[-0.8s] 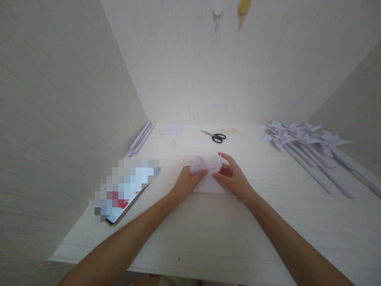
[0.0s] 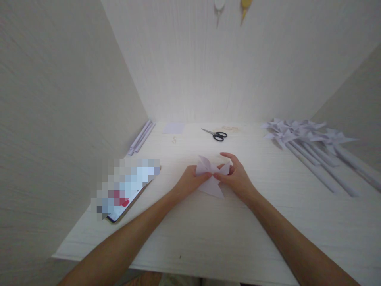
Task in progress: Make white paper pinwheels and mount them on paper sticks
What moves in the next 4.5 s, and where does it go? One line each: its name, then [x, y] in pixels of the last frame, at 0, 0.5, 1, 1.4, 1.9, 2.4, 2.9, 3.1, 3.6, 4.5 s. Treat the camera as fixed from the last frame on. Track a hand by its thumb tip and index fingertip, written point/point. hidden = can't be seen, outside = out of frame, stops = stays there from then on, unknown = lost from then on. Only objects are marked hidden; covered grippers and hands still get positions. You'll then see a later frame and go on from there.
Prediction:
white paper pinwheel head: [212, 175] [208, 165] [208, 164] [207, 165] [213, 170] [212, 169] [209, 167] [208, 167] [206, 167] [203, 166]
left hand: [212, 174]/[214, 174] [211, 168]/[211, 160] [210, 167]/[213, 165] [208, 167]/[207, 167] [213, 176]/[212, 176] [213, 174]/[213, 173] [209, 169]/[205, 175] [209, 168]/[205, 175] [208, 168]/[207, 172] [206, 166]/[205, 169]
right hand: [214, 174]/[220, 155] [215, 166]/[224, 155] [213, 167]/[224, 156] [211, 169]/[224, 154] [227, 160]/[221, 151] [227, 163]/[224, 164] [218, 171]/[210, 169] [215, 173]/[208, 172] [215, 172]/[209, 170] [212, 175]/[205, 166]

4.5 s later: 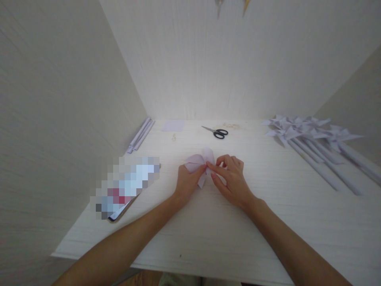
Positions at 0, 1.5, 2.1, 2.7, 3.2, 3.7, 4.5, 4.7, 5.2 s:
white paper pinwheel head: [204, 164] [213, 173] [213, 163] [210, 162] [212, 164] [215, 167] [211, 166] [209, 166] [207, 167]
left hand: [206, 164]/[206, 167] [213, 175]/[217, 173] [212, 169]/[212, 167] [212, 167]/[213, 167] [212, 170]/[213, 174] [216, 177]/[215, 181] [211, 170]/[211, 174] [211, 169]/[208, 177] [210, 168]/[208, 174]
right hand: [213, 173]/[206, 164] [215, 173]/[219, 150] [217, 164]/[230, 145] [214, 165]/[230, 148] [221, 164]/[227, 143] [225, 158]/[222, 157] [221, 173]/[210, 168] [216, 176]/[205, 173] [216, 175]/[207, 173]

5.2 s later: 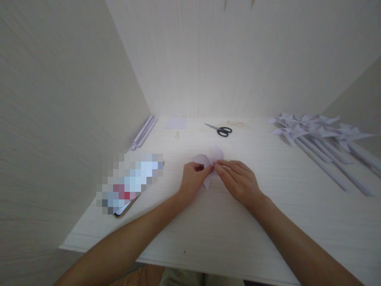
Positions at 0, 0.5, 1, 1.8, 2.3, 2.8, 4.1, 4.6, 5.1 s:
white paper pinwheel head: [211, 164] [210, 165] [209, 165] [207, 163] [213, 165] [215, 165] [217, 164] [203, 167] [203, 167]
left hand: [214, 166]/[212, 172] [213, 166]/[212, 171] [214, 165]/[212, 171] [210, 162]/[208, 167] [213, 166]/[215, 167] [215, 168]/[217, 169] [211, 166]/[212, 164] [198, 166]/[204, 159] [197, 166]/[204, 160]
right hand: [221, 172]/[211, 171] [222, 173]/[214, 170] [221, 171]/[212, 169] [218, 177]/[208, 165] [218, 167]/[223, 153] [218, 167]/[227, 154] [224, 150]/[224, 152] [182, 157]/[176, 154] [178, 137]/[179, 132]

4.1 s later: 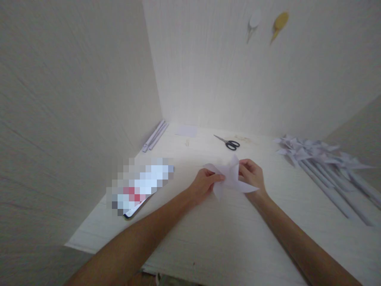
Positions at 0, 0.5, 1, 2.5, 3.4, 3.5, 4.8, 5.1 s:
white paper pinwheel head: [229, 176] [220, 178] [219, 178] [228, 172] [230, 174] stops
short wooden toothpick pin: hidden hidden hidden [253, 171] [237, 177] stops
left hand: [227, 178]/[227, 176] [215, 176]/[220, 171] [215, 176]/[220, 171] [226, 172]/[227, 172] [229, 175]/[229, 175] [229, 175]/[229, 175] [229, 177]/[226, 180] [228, 177]/[228, 181]
right hand: [236, 163]/[235, 165] [194, 165]/[188, 161] [191, 145]/[192, 140] [258, 174]/[255, 176] [242, 182]/[238, 183] [241, 182]/[237, 183] stops

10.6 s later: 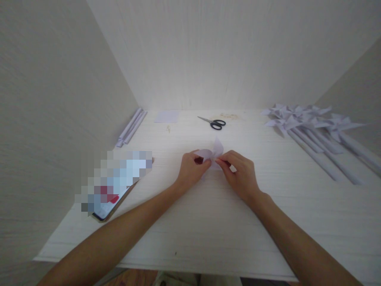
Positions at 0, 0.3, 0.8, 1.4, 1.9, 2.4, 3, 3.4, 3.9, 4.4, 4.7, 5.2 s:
right hand: [219, 160]/[217, 165] [223, 158]/[217, 159] [224, 158]/[219, 159] [227, 157]/[222, 159] [224, 159]/[219, 162] [223, 160]/[219, 162] [224, 158]/[220, 159] [223, 158]/[221, 160] [220, 161]/[217, 164] [217, 163]/[217, 167] stops

